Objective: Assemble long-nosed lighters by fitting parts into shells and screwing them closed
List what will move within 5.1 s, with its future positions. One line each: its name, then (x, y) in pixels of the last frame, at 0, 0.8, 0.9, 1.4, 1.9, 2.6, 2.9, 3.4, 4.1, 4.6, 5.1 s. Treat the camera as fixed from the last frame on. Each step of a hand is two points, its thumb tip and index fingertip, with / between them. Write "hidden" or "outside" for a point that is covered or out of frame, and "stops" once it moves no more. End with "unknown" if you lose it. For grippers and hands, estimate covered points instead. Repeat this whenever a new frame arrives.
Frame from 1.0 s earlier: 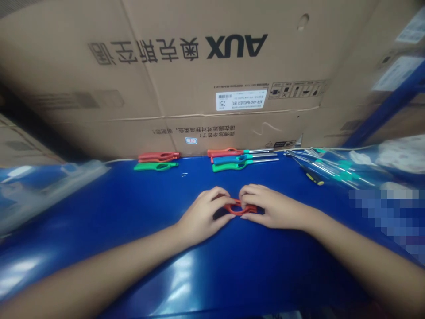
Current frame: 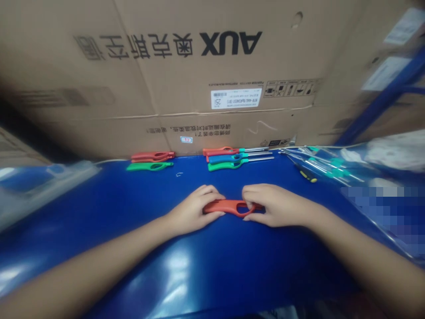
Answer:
red lighter shell half (cover): (230, 207) (232, 199) (233, 200) (232, 197) (232, 196) (228, 194) stops
red lighter shell half (base): hidden (252, 183) (253, 180) (253, 183) (240, 222) (236, 212) (236, 210) (238, 212) (233, 212) stops
metal lighter nozzle with green collar and wires: hidden hidden hidden hidden hidden hidden hidden hidden hidden (299, 156) (250, 185)
left hand: (223, 214)/(226, 201) (221, 205)/(224, 195) (222, 206)/(225, 197) (219, 200)/(220, 192) (220, 203)/(222, 194) (220, 207)/(224, 202) (219, 204)/(222, 202) (223, 211)/(225, 201) (223, 218)/(228, 210) (220, 214)/(224, 206) (217, 199)/(220, 186)
right hand: (244, 219)/(255, 213) (255, 186)/(273, 189) (255, 183)/(272, 187) (262, 182)/(269, 188) (247, 215)/(263, 212) (250, 206)/(247, 204) (249, 206)/(246, 204) (253, 183)/(251, 180) (312, 169)/(310, 165) (295, 157)/(292, 154) (246, 188)/(242, 185)

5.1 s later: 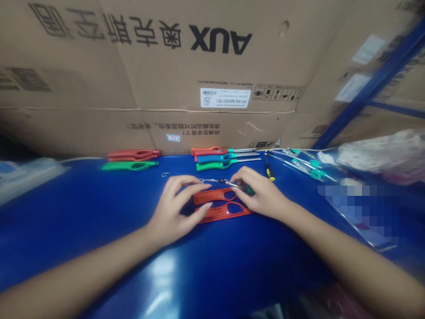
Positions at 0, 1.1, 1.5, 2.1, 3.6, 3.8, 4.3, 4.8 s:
metal lighter nozzle with green collar and wires: (239, 186) (236, 203) (237, 205) (235, 203) (230, 200) (229, 200) (228, 200) (227, 202)
black and yellow screwdriver: (270, 171) (275, 165) (276, 164) (283, 172) stops
left hand: (206, 201)/(209, 187) (211, 208)/(215, 204) (212, 212)/(215, 209) (211, 210)/(215, 206) (207, 209)/(219, 204) (209, 208)/(220, 202) (211, 211)/(218, 206) (210, 212)/(215, 209)
right hand: (235, 189)/(232, 186) (235, 186)/(236, 183) (276, 171)/(270, 167) (229, 210)/(224, 205) (240, 193)/(238, 200) (238, 193)/(237, 198) (237, 194)/(236, 199) (235, 198)/(234, 200)

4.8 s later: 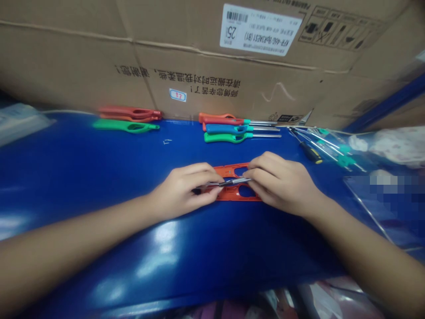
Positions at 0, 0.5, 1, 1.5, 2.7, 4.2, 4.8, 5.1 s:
metal lighter nozzle with green collar and wires: (240, 181) (239, 182) (236, 182) (235, 184) (232, 184) (230, 183) (229, 184) (231, 187)
right hand: (250, 177)/(248, 179) (248, 179)/(244, 181) (241, 186)/(238, 180) (241, 186)/(239, 181) (239, 187)/(233, 182) (238, 186)/(233, 184) (235, 188)/(231, 185) (236, 190)/(231, 186)

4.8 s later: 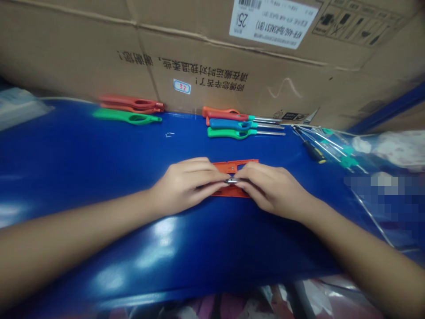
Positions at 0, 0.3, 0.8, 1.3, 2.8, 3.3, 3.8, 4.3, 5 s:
metal lighter nozzle with green collar and wires: (234, 180) (235, 183) (233, 185) (237, 186) (266, 183) (268, 188) (259, 184) (263, 188) (261, 185)
left hand: (224, 187)/(232, 181) (224, 190)/(232, 185) (226, 191)/(231, 188) (229, 191)/(229, 190) (224, 182)/(231, 177) (224, 190)/(238, 188) (223, 188)/(235, 183) (223, 184)/(234, 179) (224, 184)/(231, 181)
right hand: (239, 184)/(235, 181) (240, 186)/(234, 182) (239, 188)/(235, 184) (238, 190)/(235, 185) (255, 189)/(280, 195) (257, 194)/(282, 201) (249, 188)/(267, 195) (253, 194)/(276, 201) (265, 185)/(271, 189)

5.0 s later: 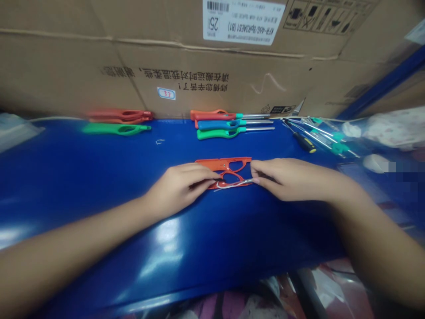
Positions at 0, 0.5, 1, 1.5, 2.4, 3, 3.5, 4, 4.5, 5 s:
metal lighter nozzle with green collar and wires: (252, 181) (255, 175) (254, 171) (255, 172) (256, 174) (255, 175) (249, 176) (245, 177) stops
right hand: (255, 180)/(262, 184) (257, 175)/(258, 180) (245, 180)/(256, 179) (246, 177)/(258, 181) (251, 175)/(258, 178) (243, 178)/(252, 179) (243, 182)/(238, 179) (236, 183)/(235, 183) (233, 188)/(237, 185) (232, 187)/(237, 185)

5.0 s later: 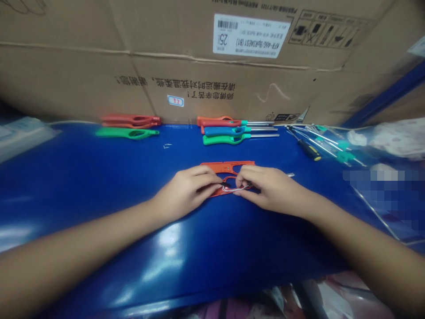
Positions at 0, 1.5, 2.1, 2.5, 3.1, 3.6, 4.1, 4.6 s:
red lighter shell half (base): (222, 189) (224, 187) (226, 186) (224, 186) (223, 187) (223, 190) (231, 192) (229, 191)
metal lighter nozzle with green collar and wires: (249, 186) (252, 185) (254, 185) (254, 185) (254, 182) (256, 184) (257, 189) (258, 188)
left hand: (219, 186)/(225, 185) (217, 185)/(224, 183) (220, 194)/(226, 185) (220, 192)/(224, 184) (221, 194)/(223, 186) (220, 197)/(221, 189) (224, 204)/(234, 197) (222, 203)/(238, 198)
right hand: (237, 193)/(242, 190) (240, 192)/(248, 190) (241, 191)/(249, 189) (243, 199)/(246, 194) (239, 181)/(242, 187) (242, 186)/(243, 190) (252, 193)/(249, 197) (251, 191)/(249, 196)

